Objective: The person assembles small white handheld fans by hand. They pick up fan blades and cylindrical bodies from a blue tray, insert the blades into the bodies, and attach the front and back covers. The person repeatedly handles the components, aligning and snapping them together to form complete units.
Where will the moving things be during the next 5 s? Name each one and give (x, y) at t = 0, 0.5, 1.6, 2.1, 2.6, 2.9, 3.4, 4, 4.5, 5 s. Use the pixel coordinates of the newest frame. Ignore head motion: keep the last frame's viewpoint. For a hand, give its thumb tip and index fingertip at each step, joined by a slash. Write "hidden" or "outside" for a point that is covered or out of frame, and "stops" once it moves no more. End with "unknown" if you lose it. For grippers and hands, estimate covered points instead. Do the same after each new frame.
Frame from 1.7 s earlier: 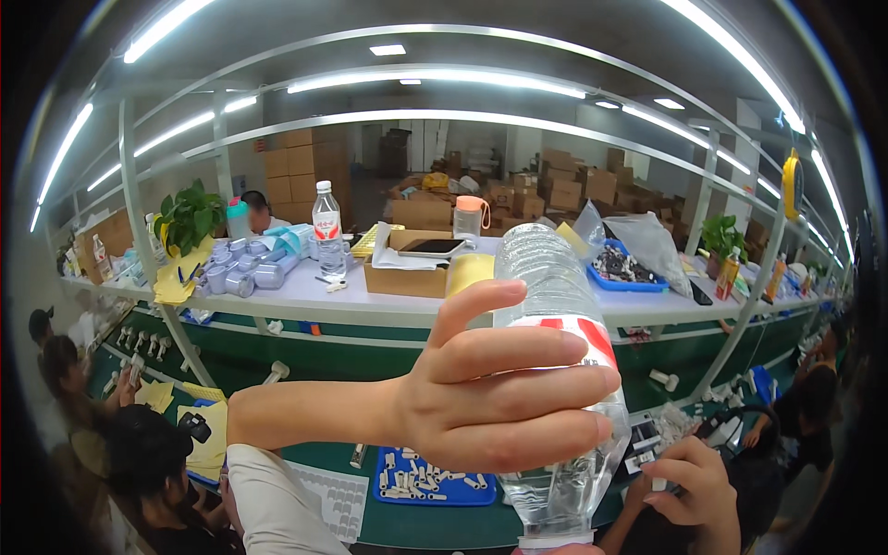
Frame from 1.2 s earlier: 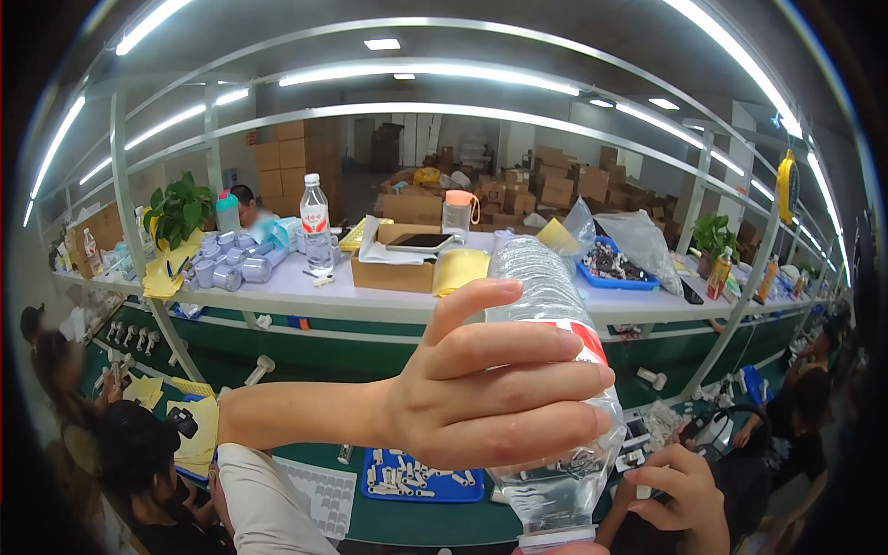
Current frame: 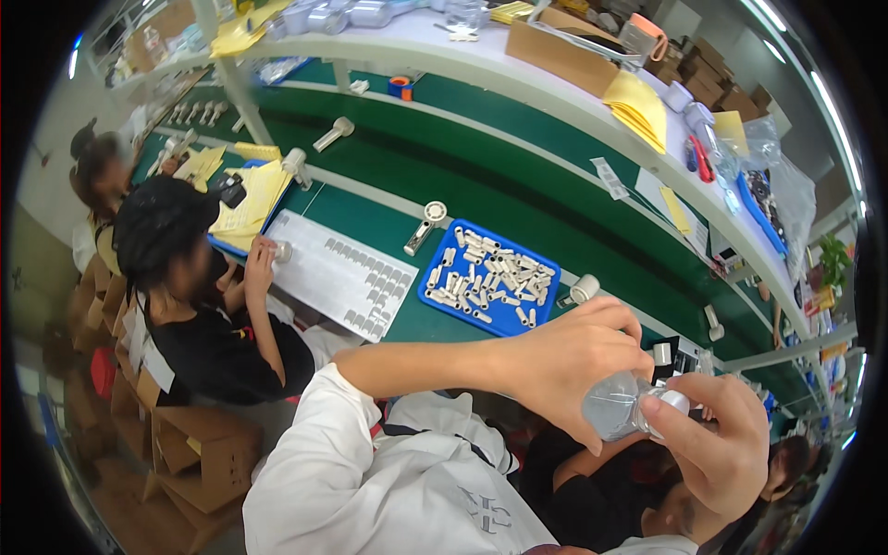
clear plastic water bottle: (617, 405) (580, 372) (452, 71) (418, 22) (414, 21) (412, 21) hidden hidden hidden hidden
white bottle cap: (672, 408) (659, 345) hidden hidden hidden hidden hidden hidden hidden hidden
white cover piece with dark window: (462, 37) (462, 37) (462, 37) (462, 37) (465, 33) (467, 31) (534, 46) (574, 44) (514, 35) hidden
left hand: (587, 437)/(646, 379) (601, 394)/(622, 332) outside outside (477, 35)/(459, 28) (464, 41)/(445, 31) (535, 57)/(530, 44) (546, 65)/(550, 45) (509, 36)/(494, 25) (521, 18)/(513, 12)
right hand: (656, 439)/(649, 404) (632, 326)/(672, 343) (617, 342)/(610, 355) (560, 404)/(546, 417) (526, 428)/(519, 437) (530, 422)/(523, 427) (531, 424)/(524, 431) (529, 426)/(523, 432) (535, 425)/(529, 430) (526, 430)/(524, 432)

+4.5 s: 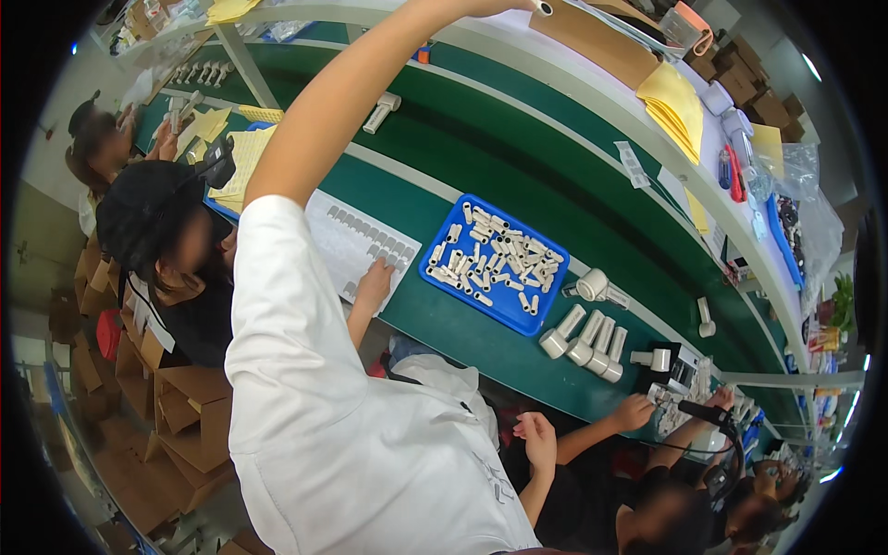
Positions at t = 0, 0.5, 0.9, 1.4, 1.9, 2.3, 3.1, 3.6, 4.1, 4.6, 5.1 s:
left hand: (534, 7)/outside outside (541, 31)/(535, 6) (415, 355)/(405, 352) (345, 399)/(334, 408) (365, 374)/(338, 366) (405, 358)/(407, 336) (380, 360)/(382, 348) (381, 362)/(375, 353) (405, 341)/(398, 325) (407, 353)/(410, 352)
right hand: (525, 415)/(518, 419) (515, 419)/(513, 420) (513, 419)/(509, 422) (502, 435)/(504, 442) (435, 408)/(442, 405) (420, 402)/(424, 402) (440, 389)/(435, 373) (431, 386)/(429, 377) (419, 389)/(422, 380) (425, 373)/(427, 361) (502, 381)/(506, 372)

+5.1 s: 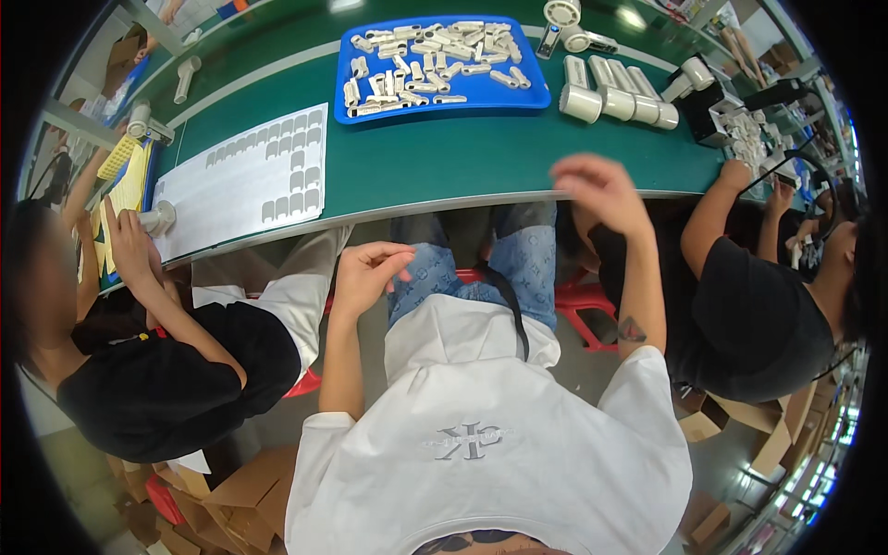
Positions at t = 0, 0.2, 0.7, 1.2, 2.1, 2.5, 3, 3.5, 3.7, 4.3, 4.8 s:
white handheld fan body: (577, 92) (577, 92) (607, 109) (461, 128) (456, 141) (458, 143) (450, 133) (450, 133) (450, 133) (451, 151) (455, 149)
white fan handle cover: hidden hidden hidden hidden hidden hidden (466, 78) (472, 106) (477, 119) (469, 139) (469, 143)
left hand: (406, 252)/(409, 249) (390, 240)/(396, 241) (420, 294)/(407, 274) (445, 160)/(424, 108) (443, 173)/(441, 122) (452, 174)/(448, 123) (449, 136)/(431, 91) (458, 118)/(460, 92) (460, 127)/(465, 101) (452, 165)/(454, 132) (456, 159)/(452, 137)
right hand: (561, 188)/(555, 174) (576, 116)/(585, 79) (597, 127)/(604, 88) (452, 153)/(447, 108) (473, 78)/(461, 67) (496, 80)/(478, 66) (476, 91)/(465, 74) (491, 101)/(473, 100) (488, 107)/(469, 111) (477, 147)/(469, 132) (484, 148)/(472, 133)

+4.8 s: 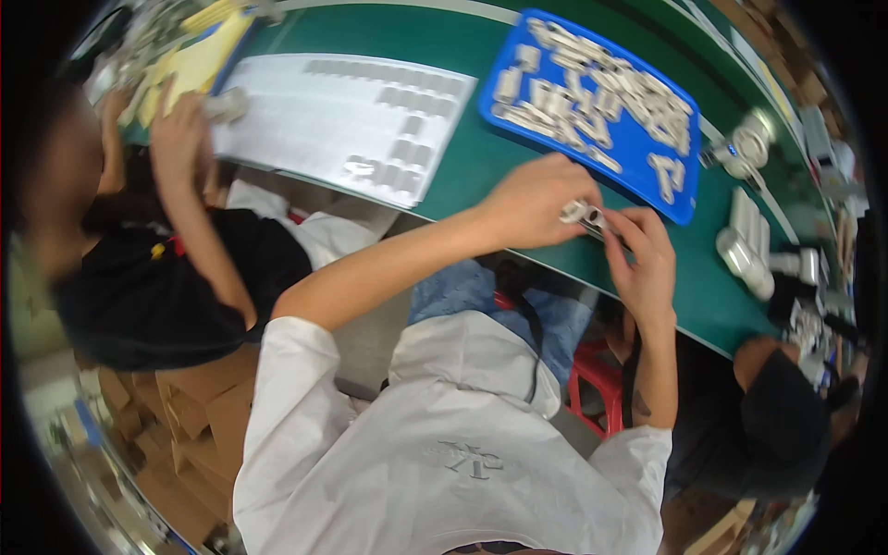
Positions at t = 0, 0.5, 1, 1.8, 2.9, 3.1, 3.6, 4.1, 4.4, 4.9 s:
white handheld fan body: (580, 216) (571, 213) (585, 271) (592, 264) (421, 296) (423, 297) (444, 299) (446, 302) (372, 230) (375, 7)
white fan handle cover: (597, 219) (587, 210) (590, 252) (594, 240) hidden hidden hidden hidden hidden hidden
left hand: (574, 225)/(584, 203) (566, 223)/(582, 200) (558, 270)/(569, 243) (574, 258)/(580, 222) (429, 293)/(429, 260) (425, 295)/(430, 259) (457, 295)/(459, 252) (459, 294)/(459, 250) (359, 185)/(363, 167) (362, 16)/outside
right hand: (607, 232)/(606, 212) (599, 226)/(597, 208) (586, 276)/(590, 229) (580, 263)/(587, 224) (417, 157)/(420, 145) (411, 156)/(412, 147) (427, 155)/(429, 149) (407, 137)/(407, 131) (484, 192)/(482, 167) (721, 279)/(737, 266)

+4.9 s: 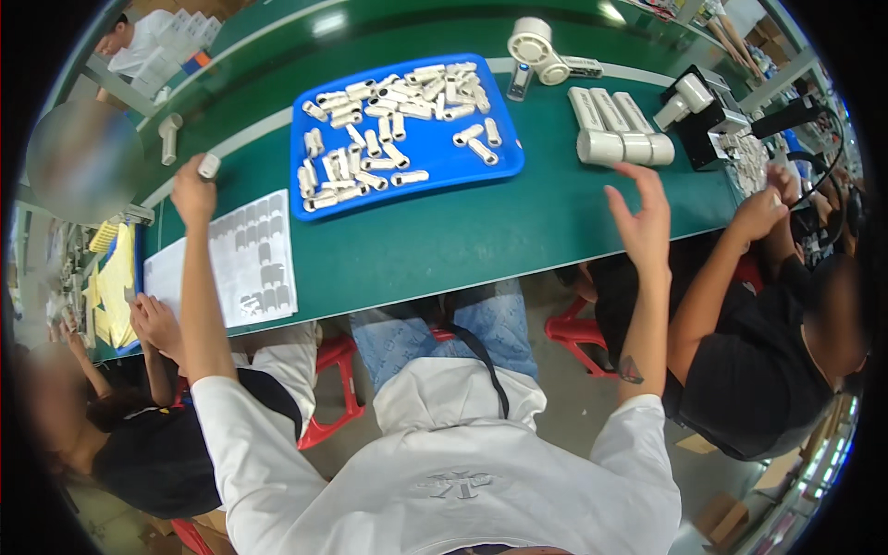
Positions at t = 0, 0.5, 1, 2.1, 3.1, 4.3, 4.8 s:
white handheld fan body: (208, 166) (194, 185) (191, 203) hidden hidden hidden hidden
white handheld fan body: (594, 130) (604, 131) (450, 233) (429, 251) (444, 242) (463, 276) (271, 207)
white fan handle cover: hidden hidden hidden (430, 232) (459, 233) (476, 252) (293, 158)
left hand: (208, 176)/(204, 156) (243, 164)/(248, 144) (462, 283)/(450, 182) (425, 248)/(413, 230) (441, 250)/(441, 223) (455, 267)/(446, 243) (293, 185)/(262, 153)
right hand: (611, 190)/(617, 166) (617, 166)/(620, 123) (460, 220)/(464, 176) (448, 244)/(431, 220) (470, 238)/(463, 224) (472, 277)/(459, 236) (575, 214)/(581, 170)

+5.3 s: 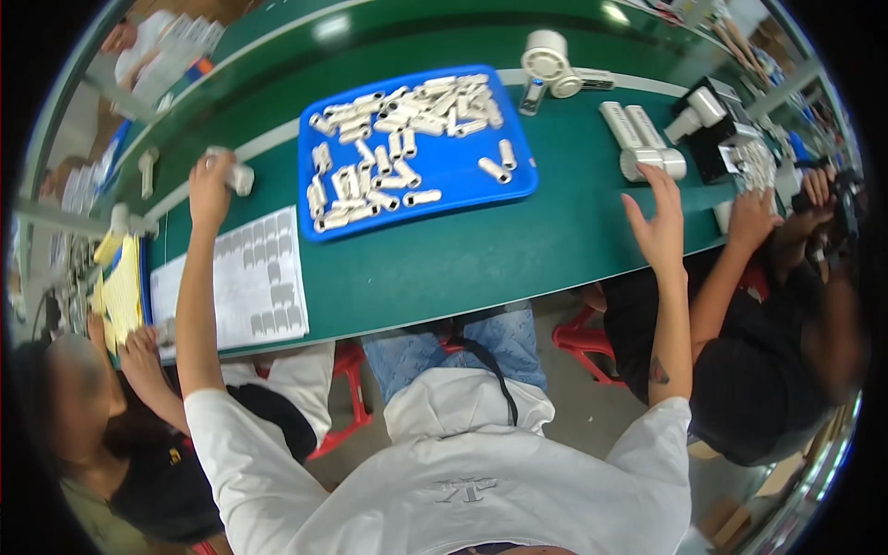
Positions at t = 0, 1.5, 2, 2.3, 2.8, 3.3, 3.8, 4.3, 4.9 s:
white handheld fan body: (627, 146) (627, 146) (627, 146) (627, 146) (627, 146) (484, 239) (480, 238) (481, 225) (463, 273)
white fan handle cover: hidden (418, 150) (491, 222) (511, 221) (535, 216) (487, 232) (481, 239) (469, 239) (458, 268)
left hand: (221, 178)/(232, 153) (413, 155)/(410, 147) (468, 240)/(467, 206) (450, 246)/(450, 213) (418, 244)/(419, 223) (464, 266)/(469, 222) (467, 260)/(467, 235) (447, 259)/(455, 241) (453, 292)/(440, 263)
right hand: (631, 202)/(641, 165) (488, 257)/(486, 204) (496, 235)/(480, 199) (515, 231)/(499, 206) (534, 219)/(523, 203) (493, 245)/(487, 221) (489, 249)/(487, 234) (481, 249)/(479, 224) (469, 294)/(455, 251)

